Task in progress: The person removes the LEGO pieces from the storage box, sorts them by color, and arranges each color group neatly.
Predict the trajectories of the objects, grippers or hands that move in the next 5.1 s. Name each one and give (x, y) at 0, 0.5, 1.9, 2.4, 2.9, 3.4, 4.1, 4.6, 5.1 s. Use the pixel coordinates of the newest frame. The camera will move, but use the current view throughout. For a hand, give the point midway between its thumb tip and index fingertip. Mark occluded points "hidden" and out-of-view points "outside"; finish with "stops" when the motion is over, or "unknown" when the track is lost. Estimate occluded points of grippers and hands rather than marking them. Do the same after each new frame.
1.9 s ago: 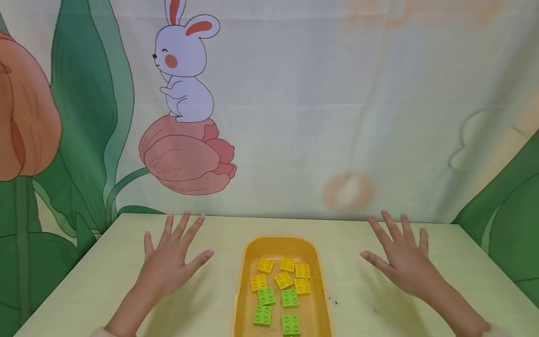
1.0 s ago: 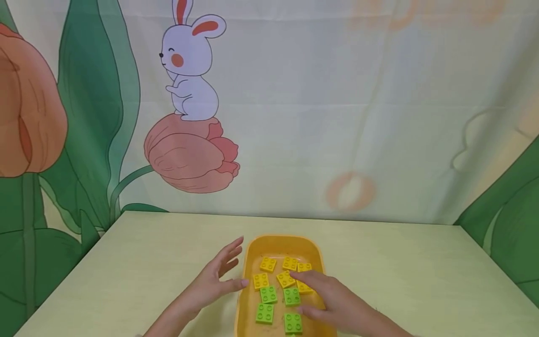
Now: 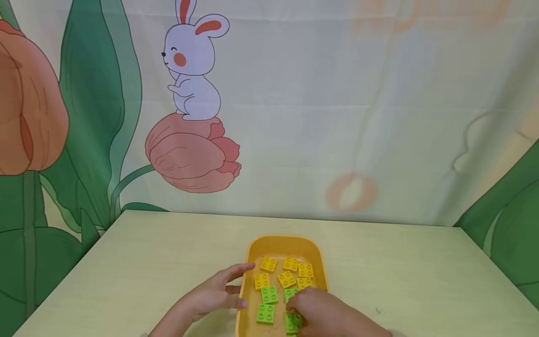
green square LEGO brick: (293, 323) (292, 317) (342, 268) stops
right hand: (289, 320) (289, 311) (338, 259) (335, 262) (336, 260) (326, 265) (277, 310) (261, 330) (260, 334)

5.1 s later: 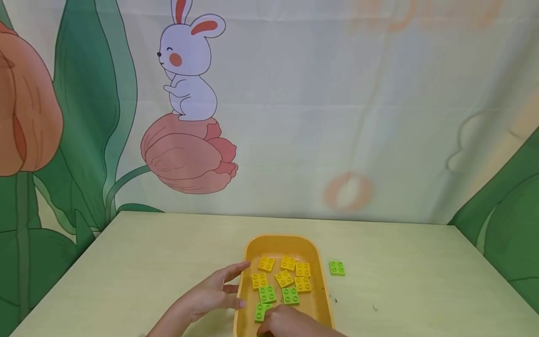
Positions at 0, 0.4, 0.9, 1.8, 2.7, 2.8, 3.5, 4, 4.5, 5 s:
green square LEGO brick: hidden hidden (288, 299) (349, 261) (352, 268) stops
right hand: (257, 334) (259, 330) (288, 291) (344, 255) (345, 263) (345, 263) (342, 252) (312, 280) (282, 318) (278, 335)

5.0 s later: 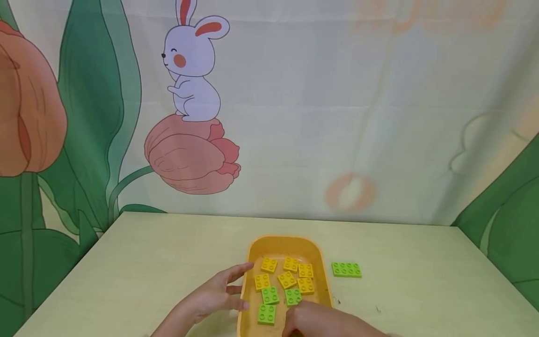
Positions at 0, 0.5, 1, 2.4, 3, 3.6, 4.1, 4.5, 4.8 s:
green square LEGO brick: hidden (293, 329) (337, 260) (368, 269) stops
right hand: (281, 336) (284, 321) (330, 256) (360, 263) (359, 264) (346, 253) (297, 274) (272, 294) (265, 302)

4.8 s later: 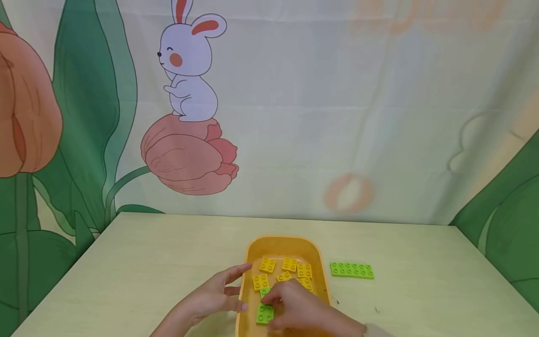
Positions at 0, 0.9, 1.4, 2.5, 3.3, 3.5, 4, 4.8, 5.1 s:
green square LEGO brick: (264, 315) (268, 298) (322, 254) (349, 284) stops
right hand: (263, 303) (270, 290) (318, 252) (345, 276) (345, 275) (345, 274) (344, 273) (306, 268) (282, 275)

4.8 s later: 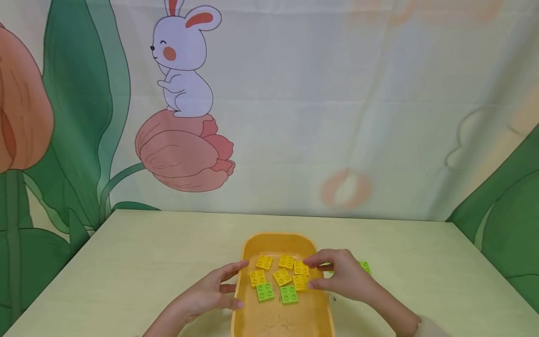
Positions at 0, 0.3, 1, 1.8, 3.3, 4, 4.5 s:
green square LEGO brick: (265, 292) (265, 292) (265, 292) (264, 294) (360, 273) (361, 283) (361, 282)
right hand: (302, 266) (279, 273) (265, 282) (264, 283) (352, 266) (355, 275) (355, 275)

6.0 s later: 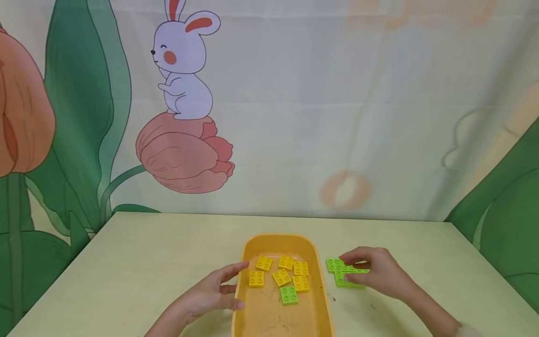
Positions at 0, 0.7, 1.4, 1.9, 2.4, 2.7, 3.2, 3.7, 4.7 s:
green square LEGO brick: (289, 295) (289, 295) (287, 294) (286, 291) (309, 273) (332, 272) (356, 297) (357, 301) (353, 297)
right hand: (335, 262) (286, 281) (285, 287) (284, 282) (304, 266) (325, 266) (347, 288) stops

